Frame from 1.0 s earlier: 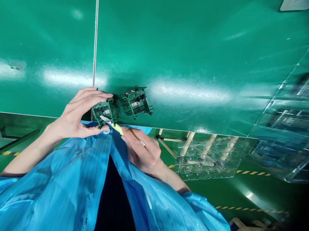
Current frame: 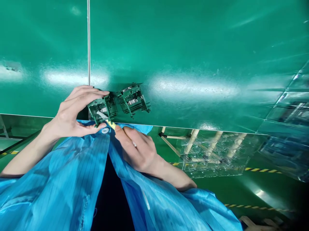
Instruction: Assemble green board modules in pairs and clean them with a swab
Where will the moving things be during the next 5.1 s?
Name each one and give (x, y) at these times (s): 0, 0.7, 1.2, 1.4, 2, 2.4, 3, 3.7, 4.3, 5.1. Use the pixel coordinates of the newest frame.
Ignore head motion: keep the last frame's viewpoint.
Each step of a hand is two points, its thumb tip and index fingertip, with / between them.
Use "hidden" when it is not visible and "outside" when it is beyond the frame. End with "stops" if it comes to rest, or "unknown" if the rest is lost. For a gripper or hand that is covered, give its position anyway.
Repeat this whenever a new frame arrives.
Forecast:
yellow and white swab: (112, 124) (117, 124) (183, 130) (201, 81) (210, 83) stops
green board module: (102, 109) (102, 109) (103, 109) (102, 109) (104, 112) (99, 112) (93, 31) hidden (74, 43) (88, 92)
green board module: (133, 100) (133, 100) (133, 100) (133, 100) (132, 111) (125, 112) hidden hidden (159, 63) (132, 118)
left hand: (109, 128)/(109, 97) (109, 129)/(110, 96) (107, 124)/(109, 96) (104, 124)/(107, 93) (104, 125)/(106, 101) (99, 126)/(97, 90) unknown
right hand: (124, 137)/(117, 127) (122, 129)/(117, 122) (207, 123)/(190, 114) (230, 97)/(233, 82) (127, 123)/(132, 92) (121, 125)/(129, 96) unknown

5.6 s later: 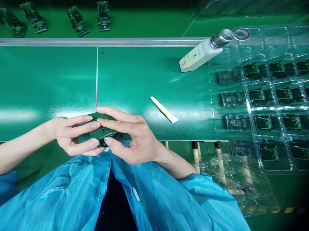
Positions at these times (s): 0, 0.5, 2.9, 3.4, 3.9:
green board module: (102, 129) (101, 129) outside outside hidden
left hand: (94, 144)/(86, 135) (93, 134)/(83, 123) unknown
right hand: (107, 133)/(93, 121) (109, 130)/(100, 115) (304, 17)/outside (305, 2)/outside unknown

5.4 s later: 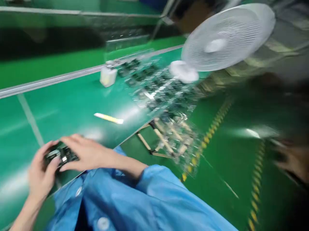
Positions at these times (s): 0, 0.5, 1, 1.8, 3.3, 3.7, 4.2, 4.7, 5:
green board module: hidden (57, 155) (57, 155) hidden (46, 166) (51, 163) (59, 162) stops
green board module: (68, 154) (77, 148) (78, 149) (74, 160) (62, 160) (78, 150) (78, 153) stops
right hand: (55, 169)/(57, 142) (76, 158)/(74, 136) (79, 160)/(74, 138) (74, 174)/(72, 144) (63, 175)/(57, 152) (73, 166)/(71, 138) (80, 165)/(78, 139) (79, 166)/(77, 142) (79, 165)/(76, 141)

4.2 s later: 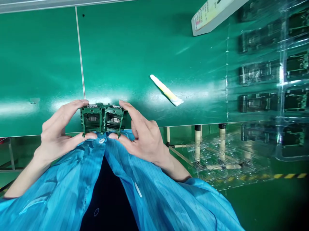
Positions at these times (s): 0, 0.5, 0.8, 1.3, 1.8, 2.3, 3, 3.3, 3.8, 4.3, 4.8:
yellow and white swab: (166, 90) (166, 90) (166, 90) (166, 90) (166, 90) (166, 90) (137, 119) (131, 120) (133, 118) (162, 91) (162, 91)
green board module: (92, 119) (91, 120) (92, 119) (92, 120) (92, 116) (93, 117) (96, 117) (97, 117) (97, 116) (95, 115) (94, 111)
green board module: (114, 119) (112, 120) (112, 119) (111, 118) (110, 114) (111, 114) (112, 113) (112, 113) (112, 113) (110, 113) (111, 108)
left hand: (96, 136)/(83, 103) (98, 135)/(81, 104) (98, 134)/(83, 105) (98, 134)/(84, 105) (98, 122)/(97, 102) (106, 124)/(102, 105) (109, 123)/(107, 105) (110, 123)/(108, 106) (108, 124)/(106, 106) (105, 129)/(92, 95) (102, 122)/(95, 97)
right hand: (112, 132)/(118, 103) (110, 133)/(115, 105) (110, 131)/(114, 104) (110, 130)/(112, 103) (109, 124)/(110, 102) (115, 123)/(117, 100) (147, 121)/(141, 119) (138, 119)/(130, 119) (142, 118)/(135, 117) (110, 126)/(109, 99) (113, 119)/(110, 96)

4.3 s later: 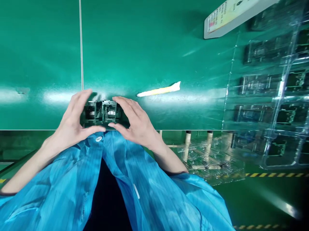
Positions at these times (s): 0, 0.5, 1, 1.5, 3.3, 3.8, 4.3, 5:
green board module: (93, 112) (93, 108) (76, 84) (56, 63) outside outside hidden hidden
green board module: (111, 112) (112, 106) (135, 93) (153, 54) hidden hidden hidden hidden
left hand: (103, 127)/(92, 90) (100, 121)/(95, 92) (65, 101)/(62, 98) (1, 28)/(85, 53) unknown
right hand: (109, 126)/(111, 96) (113, 118)/(112, 93) (131, 126)/(126, 136) (204, 23)/(145, 40) outside outside unknown

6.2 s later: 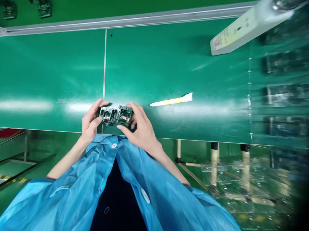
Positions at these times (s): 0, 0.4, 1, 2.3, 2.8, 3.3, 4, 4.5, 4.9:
green board module: (108, 116) (110, 115) (109, 115) (105, 121) (102, 123) (110, 125) (107, 126) (106, 126) (109, 120)
green board module: (125, 116) (126, 117) (126, 119) (119, 124) (117, 125) (131, 124) (125, 127) (125, 128) (129, 122)
left hand: (102, 117)/(102, 100) (105, 110)/(106, 107) (106, 121)/(104, 97) (109, 133)/(109, 110) (108, 138)/(104, 110) (111, 143)/(116, 110) (107, 149)/(104, 115) (107, 142)/(104, 114) (107, 131)/(104, 116)
right hand: (118, 125)/(125, 98) (119, 123)/(129, 100) (120, 128)/(129, 108) (119, 129)/(124, 111) (120, 132)/(121, 113) (122, 138)/(130, 109) (119, 139)/(128, 112) (118, 138)/(127, 113) (126, 131)/(130, 117)

